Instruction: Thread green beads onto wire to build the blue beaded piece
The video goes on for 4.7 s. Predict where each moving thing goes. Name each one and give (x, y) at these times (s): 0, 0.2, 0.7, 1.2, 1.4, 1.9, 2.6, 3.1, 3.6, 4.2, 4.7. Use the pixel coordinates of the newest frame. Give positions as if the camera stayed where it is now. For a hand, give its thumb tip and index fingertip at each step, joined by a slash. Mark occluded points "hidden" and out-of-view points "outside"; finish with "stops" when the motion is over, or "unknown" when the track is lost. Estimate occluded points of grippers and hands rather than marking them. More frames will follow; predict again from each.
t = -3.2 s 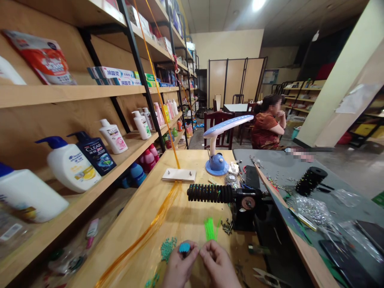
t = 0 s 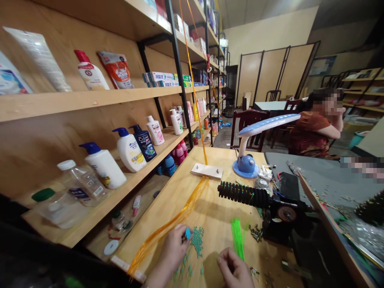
blue beaded piece with wire: (188, 234) (194, 229) (194, 226) (195, 227) (196, 229) (197, 234) (206, 240) (206, 243) (205, 236) (219, 246) (216, 243)
left hand: (190, 235)/(194, 236) (188, 233)/(196, 234) (188, 230)/(195, 233) (188, 230)/(195, 235) (188, 231)/(195, 234) (209, 237)/(204, 243) (220, 248)/(213, 248) (222, 253)/(216, 252) (224, 245)/(216, 246) (234, 249)/(231, 253) (233, 252)/(228, 251)
right hand: (217, 254)/(219, 265) (219, 255)/(221, 267) (218, 257)/(220, 267) (216, 256)/(221, 267) (217, 255)/(220, 267) (219, 255)/(218, 264) (219, 254)/(221, 263) (222, 252)/(220, 261) (226, 253)/(224, 257) (241, 244)/(237, 253) (242, 251)/(239, 262)

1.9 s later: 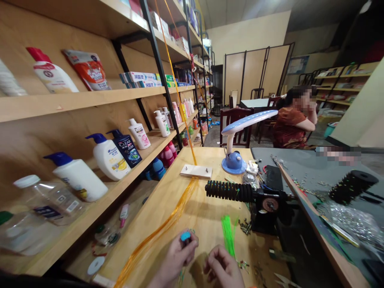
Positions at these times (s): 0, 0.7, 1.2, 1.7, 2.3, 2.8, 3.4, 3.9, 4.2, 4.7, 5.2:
blue beaded piece with wire: (186, 238) (196, 242) (196, 245) (194, 238) (208, 246) (206, 243) (206, 242) (207, 243) (207, 245) (198, 228) (215, 256)
left hand: (199, 238)/(194, 245) (210, 247)/(204, 248) (212, 253)/(206, 253) (212, 244)/(206, 246) (223, 246)/(222, 250) (222, 249)/(219, 249) (224, 249)/(218, 248) (226, 252)/(218, 249) (226, 251)/(219, 252) (215, 228)/(210, 234) (223, 251)/(229, 250)
right hand: (209, 255)/(209, 264) (209, 254)/(212, 262) (212, 251)/(211, 261) (216, 252)/(215, 256) (229, 240)/(227, 250) (231, 247)/(230, 258) (226, 252)/(224, 263) (224, 250)/(224, 263) (223, 253)/(226, 267) (223, 253)/(227, 261) (228, 243)/(229, 255)

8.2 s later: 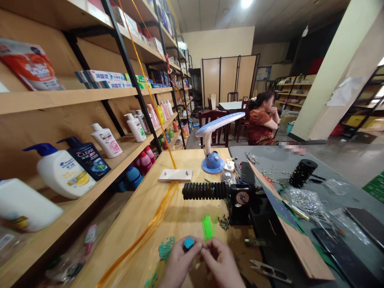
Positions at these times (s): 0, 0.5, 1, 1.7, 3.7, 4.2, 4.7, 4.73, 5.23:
blue beaded piece with wire: (189, 244) (190, 246) (187, 245) hidden (192, 245) (201, 255) (195, 247) stops
orange-handled tool: hidden hidden outside (221, 261) (209, 256) (210, 254) stops
right hand: (200, 244)/(203, 254) (200, 245)/(204, 256) (206, 246)/(206, 255) (218, 262)/(214, 266) (208, 258)/(201, 253) (211, 257)/(203, 252) (211, 253)/(207, 255) stops

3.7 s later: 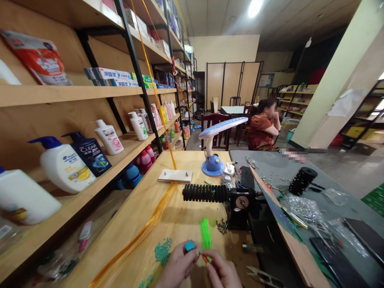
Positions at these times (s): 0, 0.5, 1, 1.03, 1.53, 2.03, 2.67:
blue beaded piece with wire: (190, 247) (197, 258) (192, 249) (192, 249) (192, 249) (193, 248) (194, 256)
orange-handled tool: (206, 259) (208, 258) (209, 256) (209, 256) (209, 255) (210, 255) (213, 261)
left hand: (203, 246)/(194, 254) (194, 260)/(202, 257) unknown
right hand: (205, 262)/(198, 256) (207, 261)/(200, 255) (208, 256)/(203, 259) (208, 256)/(203, 259) (207, 257)/(204, 260) (208, 256)/(204, 261) (214, 261)/(209, 267)

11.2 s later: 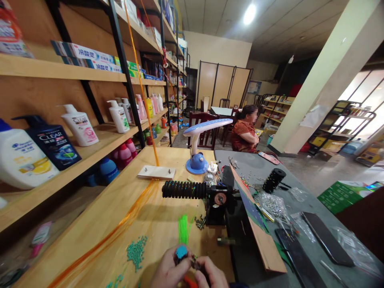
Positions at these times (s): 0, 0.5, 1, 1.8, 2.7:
blue beaded piece with wire: hidden hidden (182, 254) (182, 245) (186, 249)
metal thread snips: hidden hidden (210, 259) (219, 280) (219, 280)
green lighter: (226, 241) (226, 241) (226, 241) (221, 233) hidden

